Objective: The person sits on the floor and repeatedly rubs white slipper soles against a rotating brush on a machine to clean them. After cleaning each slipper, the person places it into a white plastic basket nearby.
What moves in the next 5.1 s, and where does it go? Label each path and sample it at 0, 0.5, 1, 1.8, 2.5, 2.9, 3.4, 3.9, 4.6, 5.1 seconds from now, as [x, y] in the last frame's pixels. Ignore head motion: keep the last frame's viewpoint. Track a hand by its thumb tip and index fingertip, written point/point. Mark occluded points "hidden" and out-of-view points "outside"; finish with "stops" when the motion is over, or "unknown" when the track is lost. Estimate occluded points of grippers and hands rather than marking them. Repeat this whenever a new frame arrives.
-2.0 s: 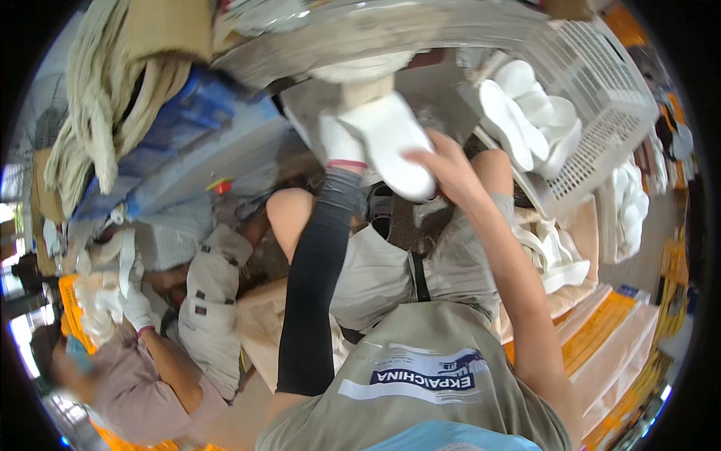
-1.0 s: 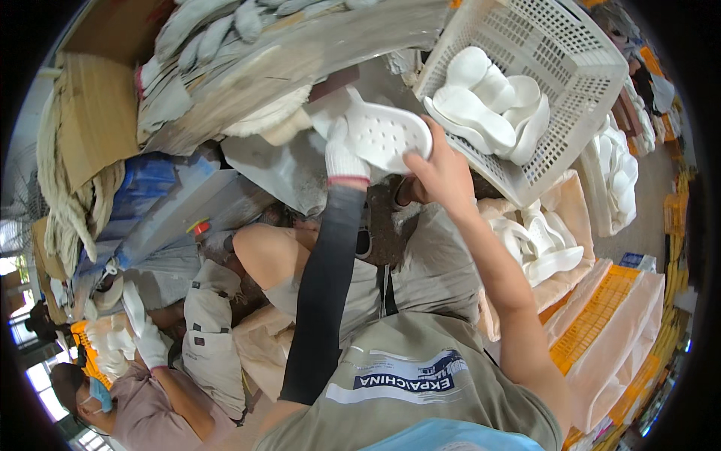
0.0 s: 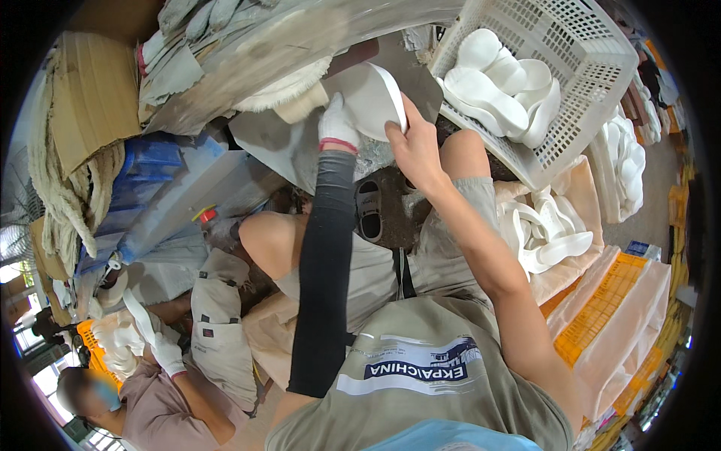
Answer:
white slipper sole: [367, 101] [357, 126] [339, 155] [346, 158] [320, 187] [339, 154] [320, 123] [349, 172] hidden hidden
white slipper sole: [486, 98] [486, 98] [486, 98] [486, 98] [486, 98] [486, 98] [486, 98] [486, 98] [484, 96] [404, 141]
left hand: [341, 95]/[350, 91] [330, 110]/[341, 108] [306, 118]/[326, 108] [324, 100]/[332, 91] [289, 138]/[303, 118] [335, 145]/[354, 126] [314, 113]/[332, 105] [300, 129]/[325, 115] [506, 170]/[501, 160] [379, 120]/[393, 111]
right hand: [392, 121]/[395, 92] [355, 121]/[358, 95] [353, 177]/[367, 155] [349, 154]/[348, 117] [352, 218]/[355, 193] [381, 204]/[375, 184] [344, 133]/[346, 120] [374, 195]/[379, 151] [503, 111]/[510, 84] [466, 174]/[461, 144]

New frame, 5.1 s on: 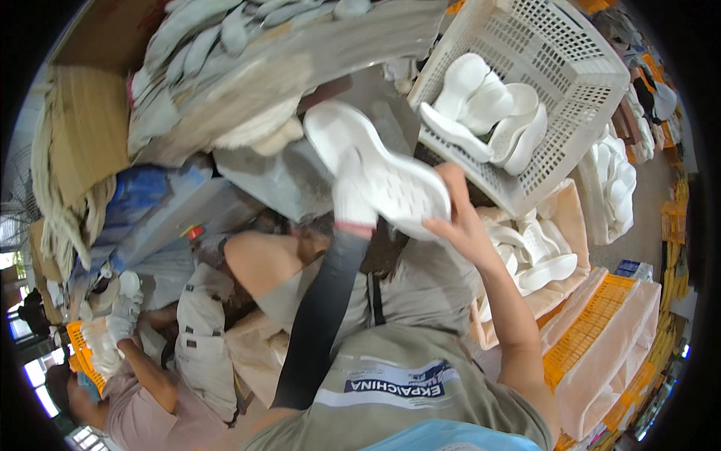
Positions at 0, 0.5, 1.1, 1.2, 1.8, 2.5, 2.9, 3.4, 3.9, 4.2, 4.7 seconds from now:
white slipper sole: [377, 171] [324, 130] [349, 130] [338, 127] [350, 166] [303, 165] [313, 152] [308, 165] [304, 150] [324, 198] [290, 160]
left hand: [354, 150]/[370, 141] [310, 146]/[299, 144] [323, 119]/[334, 114] [315, 134]/[313, 128] [341, 156]/[347, 155] [294, 141]/[310, 128] [295, 137]/[318, 125] [289, 127]/[311, 121] [292, 133]/[313, 126] [285, 144]/[308, 136] [285, 146]/[308, 134]
right hand: [435, 206]/[434, 175] [344, 124]/[352, 115] [374, 160]/[384, 127] [363, 139]/[362, 113] [370, 192]/[366, 162] [309, 186]/[324, 165] [325, 166]/[337, 148] [323, 185]/[326, 163] [307, 163]/[317, 147] [309, 197]/[314, 163] [299, 199]/[315, 180]

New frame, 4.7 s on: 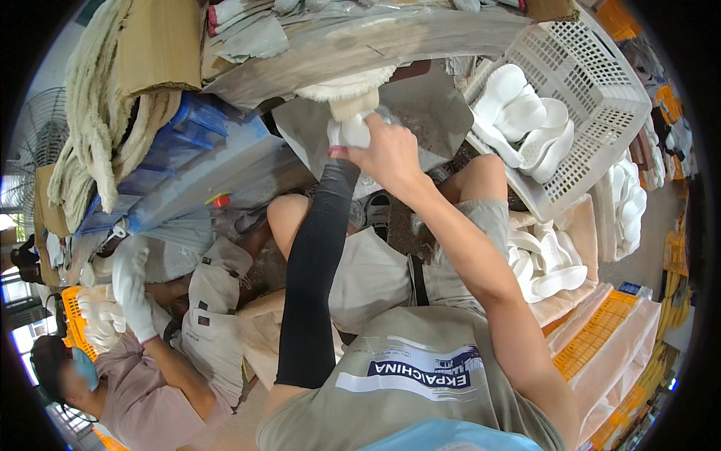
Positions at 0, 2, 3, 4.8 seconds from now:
white slipper sole: [358, 131] [397, 161] [405, 175] hidden
white slipper sole: [496, 140] [496, 140] [496, 140] [396, 104]
left hand: [342, 120]/[364, 114] [332, 120]/[339, 112] [358, 140]/[385, 135] [384, 111]/[386, 105]
right hand: [361, 171]/[382, 154] [435, 198]/[427, 180] [448, 210]/[449, 197] [411, 117]/[435, 97]

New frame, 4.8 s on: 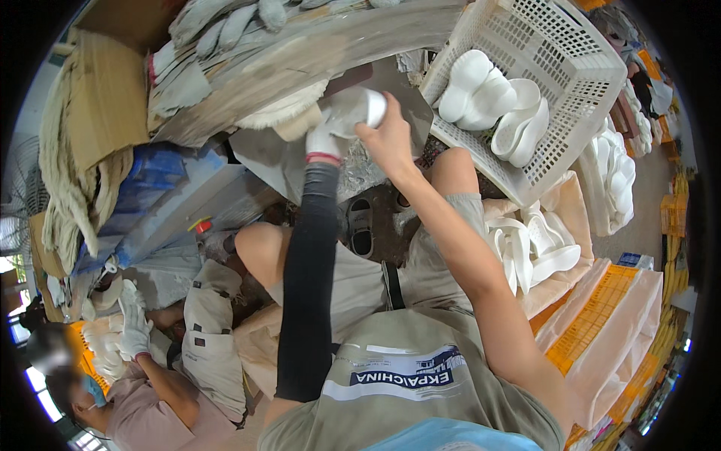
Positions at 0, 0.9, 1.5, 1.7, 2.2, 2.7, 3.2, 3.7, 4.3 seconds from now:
white slipper sole: [353, 110] [355, 117] [366, 149] [380, 150] [364, 147] [388, 152] [358, 135] [358, 178] [356, 183]
left hand: [342, 120]/[344, 112] [323, 115]/[330, 111] [352, 129]/[357, 122] [359, 149]/[361, 143] [323, 130]/[336, 114] [327, 119]/[338, 107] [317, 124]/[334, 112] [307, 120]/[326, 112] [324, 140]/[334, 129]
right hand: [364, 123]/[389, 97] [380, 129]/[381, 99] [372, 151]/[374, 130] [402, 216]/[393, 194] [347, 179]/[358, 160] [336, 168]/[340, 142] [360, 167]/[367, 146] [330, 180]/[336, 144] [359, 178]/[344, 184]

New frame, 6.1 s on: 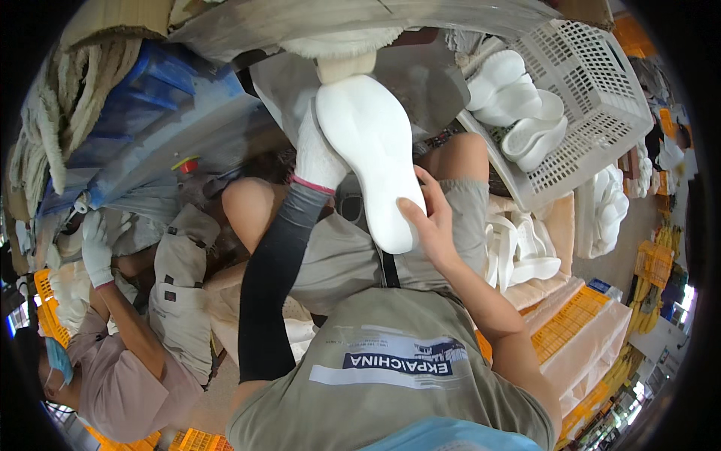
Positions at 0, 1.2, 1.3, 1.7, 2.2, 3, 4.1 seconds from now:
white slipper sole: [531, 126] [485, 147] [430, 138] [379, 74] [412, 101] [374, 101] [376, 93]
left hand: [354, 108]/[352, 91] [485, 130]/[485, 128] [428, 119]/[434, 114] [368, 83]/[355, 76] [381, 65]/[385, 67] [371, 88]/[374, 87] [342, 75]/[359, 63]
right hand: [393, 190]/[400, 161] [507, 196]/[510, 165] [483, 187]/[494, 150] [402, 81]/[418, 65] [445, 134]/[464, 100] [392, 108]/[399, 85] [364, 117]/[380, 95]

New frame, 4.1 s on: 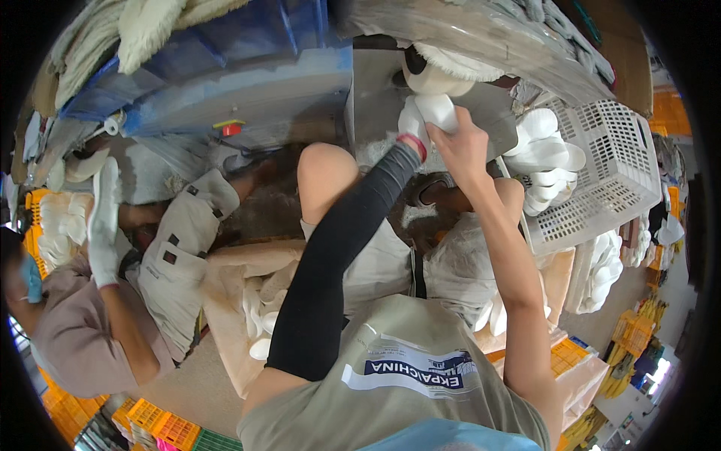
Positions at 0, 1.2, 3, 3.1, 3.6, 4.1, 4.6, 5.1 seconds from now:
white slipper sole: [435, 115] [425, 110] [422, 141] [426, 153] [422, 141] hidden hidden hidden
stack of white slipper soles: [548, 189] [548, 189] [548, 189] [548, 189] [548, 189] [554, 190] [566, 198] [571, 186]
left hand: [415, 89]/[430, 84] [416, 86]/[429, 85] [423, 109]/[428, 104] [423, 110]/[429, 106] [384, 89]/[397, 87] [531, 224]/[532, 212] [558, 216]/[564, 187] [561, 214]/[557, 180]
right hand: [430, 133]/[448, 119] [432, 125]/[443, 123] [447, 141]/[427, 134] [445, 146]/[425, 139] [439, 154]/[451, 135] [540, 183]/[544, 168] [583, 184]/[582, 187] [585, 165]/[596, 168]

